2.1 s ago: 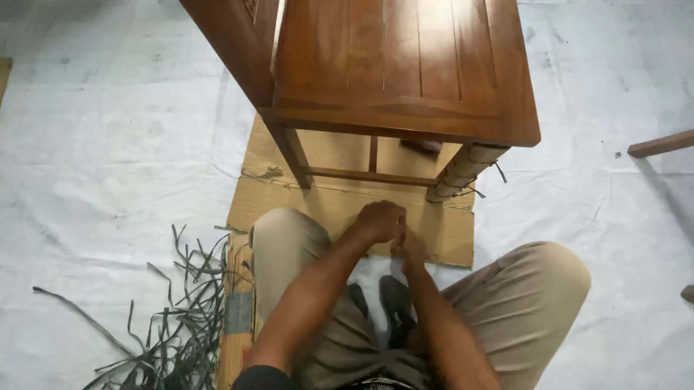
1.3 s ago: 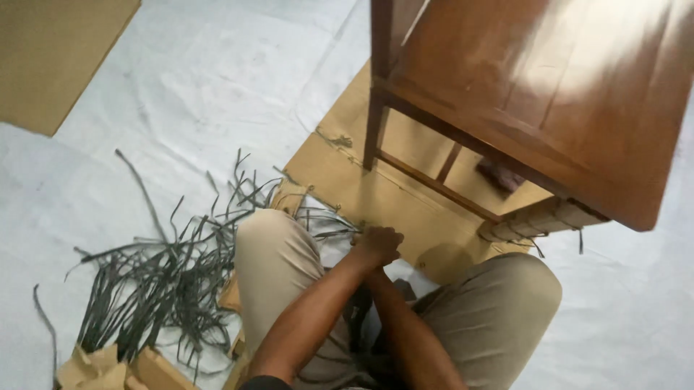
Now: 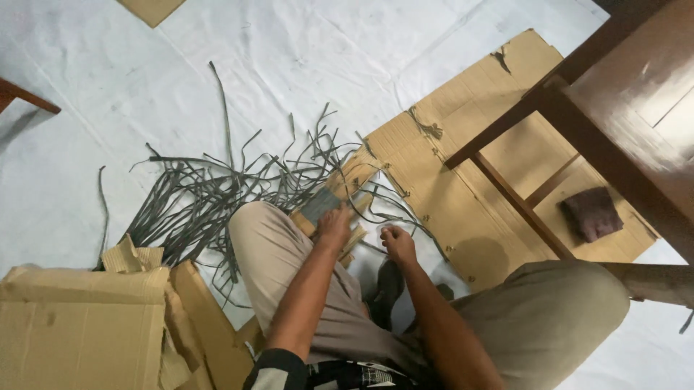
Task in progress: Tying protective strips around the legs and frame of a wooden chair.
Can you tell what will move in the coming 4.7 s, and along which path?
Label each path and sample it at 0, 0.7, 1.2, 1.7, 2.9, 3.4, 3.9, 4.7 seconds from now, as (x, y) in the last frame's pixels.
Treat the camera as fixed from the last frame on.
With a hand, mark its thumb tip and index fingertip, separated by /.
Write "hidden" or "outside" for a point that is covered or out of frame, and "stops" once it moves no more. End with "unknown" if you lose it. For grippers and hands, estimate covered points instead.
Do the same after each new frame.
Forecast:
long folded cardboard strip: (351, 241) (351, 241) (366, 230) (410, 218) (513, 228) (536, 212) (540, 211) (534, 210)
folded cardboard piece: (360, 206) (380, 197) (375, 185) (358, 188) (369, 171) stops
left hand: (350, 215)/(342, 207) (369, 194)/(373, 184) (364, 192)/(369, 178) (355, 197)/(354, 187) (467, 185)/(455, 174) (493, 171)/(479, 171) (494, 173)/(485, 173) (458, 201)/(456, 189)
right hand: (382, 231)/(381, 233) (380, 222)/(386, 206) (388, 217)/(395, 212) (476, 214)/(473, 214) (574, 278)/(562, 278) (588, 257)/(587, 268) (573, 253)/(585, 262) (538, 242)/(543, 242)

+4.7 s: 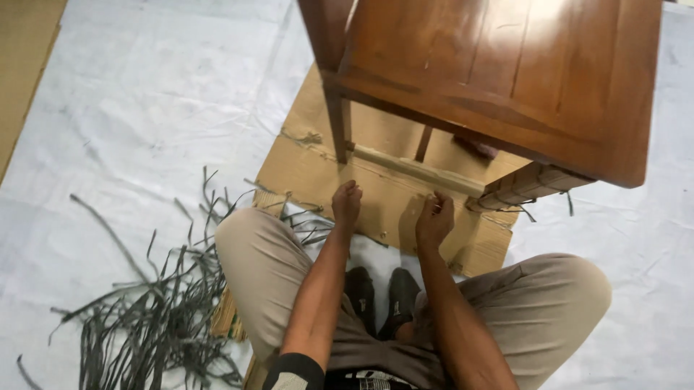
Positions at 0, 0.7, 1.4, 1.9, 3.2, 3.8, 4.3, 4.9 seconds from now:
black tie strip: hidden (328, 228) (358, 195) (399, 225) (397, 210) (416, 236) (431, 223) (442, 238)
left hand: (362, 189)/(355, 180) (317, 238)/(318, 228) (357, 211)/(352, 202) (397, 234)/(394, 227) (398, 216)/(395, 213) (399, 256)/(397, 256) (403, 265)/(398, 264) (411, 211)/(416, 206)
right hand: (432, 195)/(437, 192) (361, 234)/(362, 229) (376, 215)/(375, 213) (402, 210)/(402, 214) (427, 214)/(428, 219) (430, 214)/(426, 216) (433, 218)/(434, 227) (445, 233)/(451, 224)

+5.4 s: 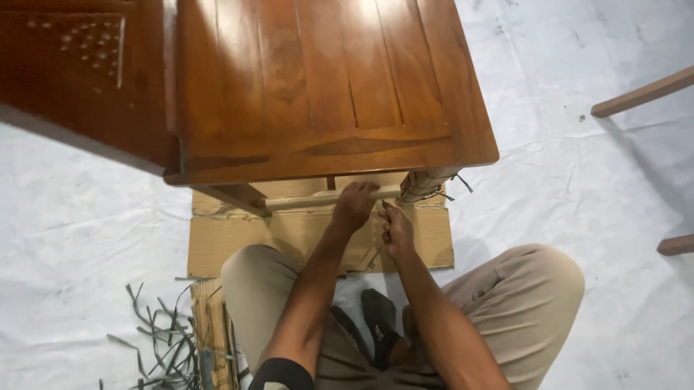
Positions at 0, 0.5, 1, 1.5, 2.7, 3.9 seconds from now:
black tie strip: (384, 230) (377, 233) (380, 230) (383, 205) (382, 193) (384, 197)
left hand: (377, 198)/(382, 189) (380, 198)/(377, 187) (376, 180)/(376, 182) (384, 182)/(383, 180) (385, 195)/(386, 191) (384, 182)/(379, 182)
right hand: (390, 208)/(387, 204) (389, 193)/(388, 202) (386, 194)/(384, 204) (384, 209)/(379, 219) (388, 181)/(385, 180) (379, 204)/(380, 199)

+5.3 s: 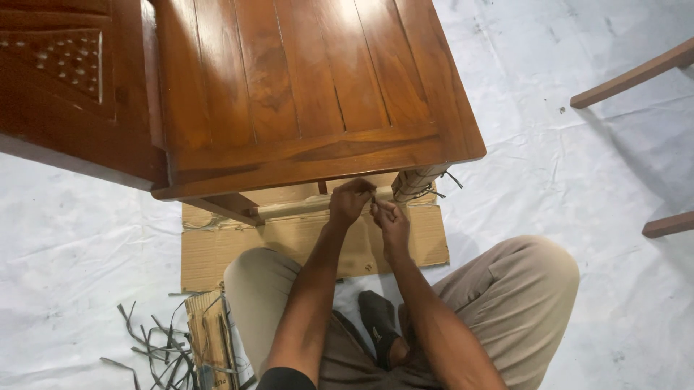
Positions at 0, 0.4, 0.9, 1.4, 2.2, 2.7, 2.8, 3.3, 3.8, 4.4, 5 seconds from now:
black tie strip: (374, 199) (380, 198) (378, 198) (381, 195) (378, 197) (380, 197) (381, 197) (375, 196) (373, 198) (360, 194) (360, 194)
left hand: (375, 193)/(374, 189) (375, 197)/(381, 196) (376, 199)/(377, 196) (376, 196)/(376, 195) (375, 195)/(378, 192) (380, 199)/(377, 193) (379, 200)/(378, 195) (372, 191)/(371, 191) (367, 187)/(365, 186) (370, 199)/(361, 174) (339, 213)/(335, 201)
right hand: (373, 207)/(376, 202) (376, 207)/(376, 206) (378, 200)/(378, 199) (381, 197)/(384, 199) (375, 203)/(376, 199) (380, 203)/(379, 198) (380, 201)/(379, 197) (378, 207)/(381, 205) (378, 213)/(381, 213) (381, 220)/(383, 221) (353, 245)/(355, 244)

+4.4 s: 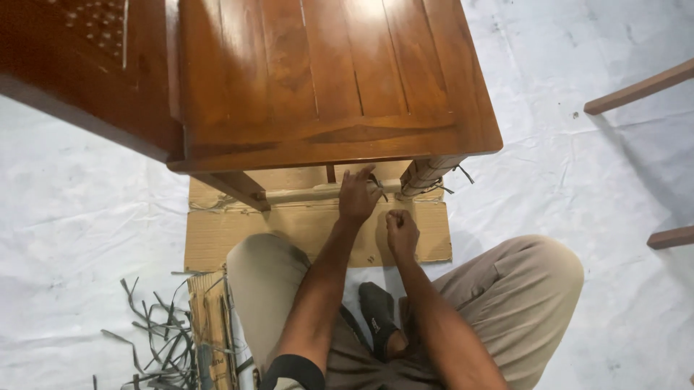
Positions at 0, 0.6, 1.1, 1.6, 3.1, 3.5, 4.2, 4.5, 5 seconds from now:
black tie strip: hidden hidden hidden (268, 284) (318, 235) (346, 236) (336, 200) (334, 186) (330, 186)
left hand: (380, 192)/(374, 166) (349, 202)/(346, 191) (267, 252)/(268, 244) (253, 304)/(256, 296) (317, 231)/(314, 232) (317, 205)/(316, 193) (330, 195)/(325, 187) (328, 190)/(327, 180) (334, 181)/(329, 179)
right hand: (389, 214)/(391, 215) (359, 237)/(360, 236) (317, 264)/(319, 258) (291, 313)/(287, 300) (328, 244)/(332, 249) (353, 240)/(360, 247) (339, 195)/(337, 195) (337, 184)/(333, 194) (334, 183)/(332, 195)

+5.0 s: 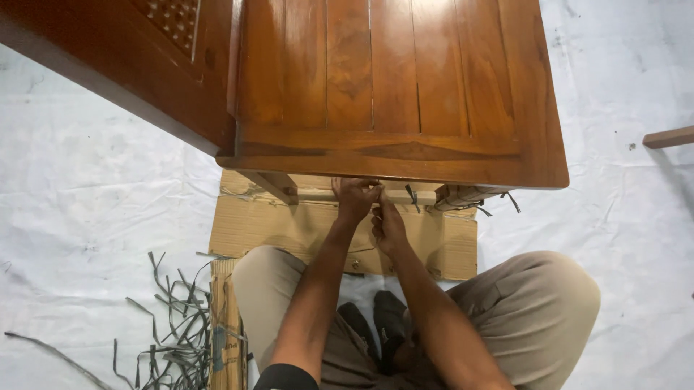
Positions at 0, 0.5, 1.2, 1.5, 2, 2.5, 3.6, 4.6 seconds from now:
right hand: (385, 191)/(380, 203) (377, 214)/(375, 218) (385, 184)/(383, 189) (384, 180)/(381, 187) (387, 208)/(388, 205) (378, 207)/(381, 201) (383, 212)/(387, 212) (390, 200)/(398, 200)

